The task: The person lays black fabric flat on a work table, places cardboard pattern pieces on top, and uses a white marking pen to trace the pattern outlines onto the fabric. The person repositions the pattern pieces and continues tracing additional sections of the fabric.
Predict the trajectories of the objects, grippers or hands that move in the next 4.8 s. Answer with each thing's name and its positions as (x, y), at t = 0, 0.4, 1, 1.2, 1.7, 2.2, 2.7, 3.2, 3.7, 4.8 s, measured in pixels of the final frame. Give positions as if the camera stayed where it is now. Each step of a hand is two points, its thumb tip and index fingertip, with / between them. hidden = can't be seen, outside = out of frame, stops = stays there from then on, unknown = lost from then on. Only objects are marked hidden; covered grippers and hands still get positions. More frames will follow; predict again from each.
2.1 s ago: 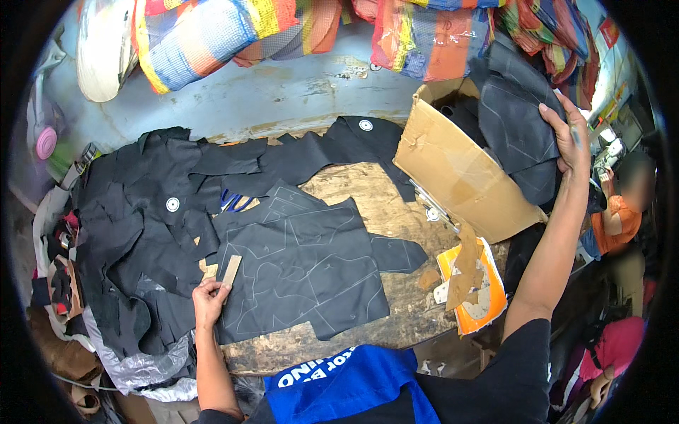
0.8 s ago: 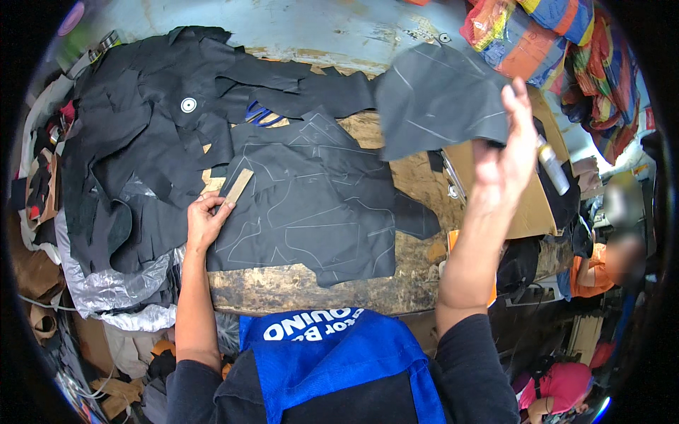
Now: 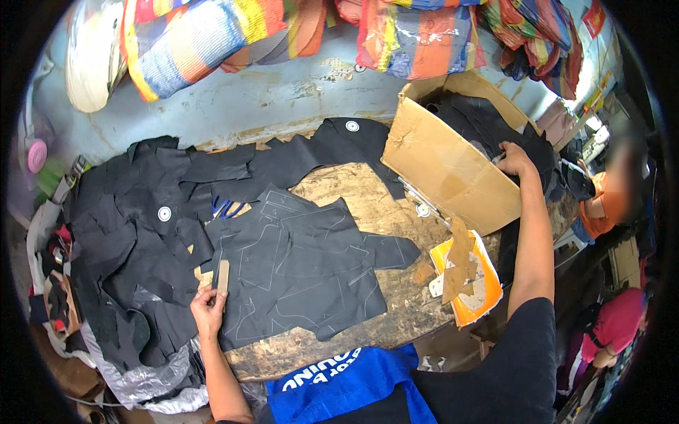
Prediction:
cardboard pattern strip: (223, 277) (221, 277) (221, 277) (221, 278) (228, 273) (207, 269) (284, 290) (283, 304) (285, 304) (293, 294)
white marking pen: (499, 158) (500, 139) (487, 164) (320, 293) (504, 143) (364, 313) (352, 322) (396, 271) (321, 282) (276, 306)
small black fabric piece: hidden (487, 130) (477, 104) (290, 247) (307, 288) (307, 288) (317, 305) (308, 313) (274, 332) (274, 332)
left hand: (224, 294)/(217, 292) (223, 295)/(216, 293) (222, 295)/(215, 294) (222, 295)/(217, 295) (228, 301)/(221, 297) (207, 286)/(206, 287) (275, 303)/(274, 297) (327, 323)/(305, 302) (334, 321)/(312, 297) (337, 317)/(328, 303)
right hand: (494, 167)/(501, 146) (490, 144)/(500, 142) (499, 133)/(498, 115) (309, 290)/(302, 273) (496, 145)/(502, 135) (353, 294)/(346, 280) (350, 326)/(340, 316) (360, 262)/(353, 256) (294, 296)/(296, 293) (265, 324)/(264, 319)

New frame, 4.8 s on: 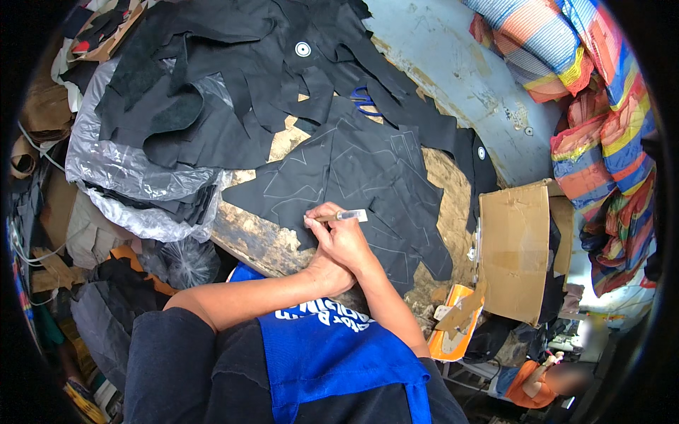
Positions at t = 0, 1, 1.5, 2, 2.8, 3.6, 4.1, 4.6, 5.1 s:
cardboard pattern strip: (342, 217) (338, 214) (330, 218) (324, 204) (284, 180) (466, 313) (477, 311) stops
white marking pen: (335, 216) (392, 220) (372, 230) (365, 256) (363, 241) (478, 330) (406, 301) (400, 294) (448, 319)
left hand: (358, 268)/(360, 250) (351, 240)/(349, 224) (364, 199)/(344, 214) (310, 213)/(318, 189) (272, 191)/(271, 178) (351, 282)/(369, 249) (348, 269)/(365, 239) (347, 269)/(362, 238) (348, 270)/(360, 237)
right hand: (309, 221)/(311, 216) (371, 209)/(372, 213) (361, 221)/(368, 220) (322, 242)/(322, 241) (334, 222)/(335, 218) (489, 312)/(492, 310) (417, 297)/(419, 291) (407, 292)/(412, 284) (454, 321)/(461, 314)

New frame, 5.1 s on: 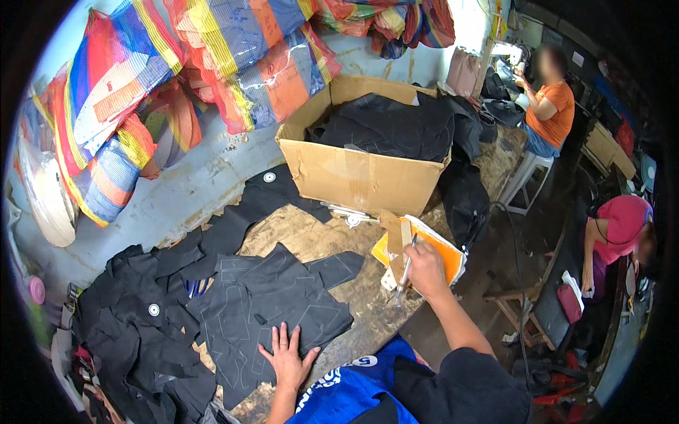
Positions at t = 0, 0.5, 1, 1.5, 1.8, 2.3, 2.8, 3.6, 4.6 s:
white marking pen: (407, 267) (406, 273) (347, 315) (329, 284) (316, 270) (315, 258) (283, 318) hidden hidden
stack of marked black fabric: (265, 310) (265, 310) (265, 310) (271, 314) (271, 315) (273, 319) (282, 317) (390, 137) (376, 123)
left hand: (320, 349)/(297, 330) (318, 347)/(298, 329) (314, 342)/(306, 332) (230, 351)/(206, 355) (235, 356)/(222, 352) (234, 366)/(230, 352) (235, 334)/(283, 317) (261, 359)/(258, 356) (273, 357)/(266, 353)
right hand: (413, 260)/(407, 251) (410, 262)/(407, 252) (330, 314)/(336, 295) (319, 281)/(319, 268) (304, 281)/(312, 253) (296, 277)/(304, 267) (273, 337)/(275, 301) (422, 129)/(425, 120) unknown

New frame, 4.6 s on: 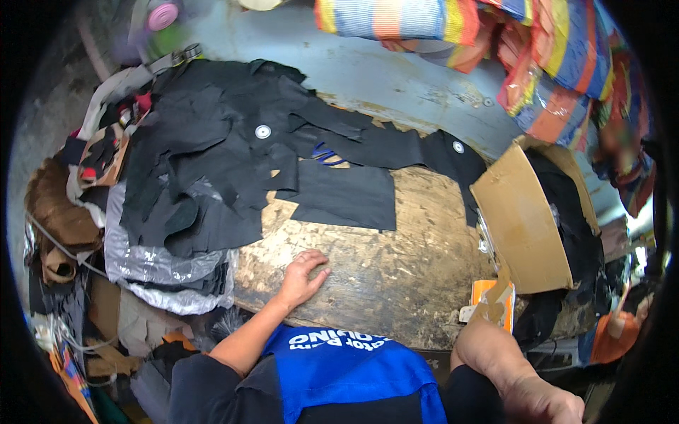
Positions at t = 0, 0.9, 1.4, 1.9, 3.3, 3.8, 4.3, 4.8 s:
clear plastic bag: (164, 273) (170, 271) (158, 256) (166, 263) (194, 258) hidden hidden hidden
left hand: (327, 271)/(324, 262) (154, 252)/(136, 236) (135, 225)/(111, 230) (134, 237)/(127, 239) (157, 199)/(150, 200) (268, 213)/(263, 203) (399, 312)/(408, 307) (407, 369)/(417, 376)

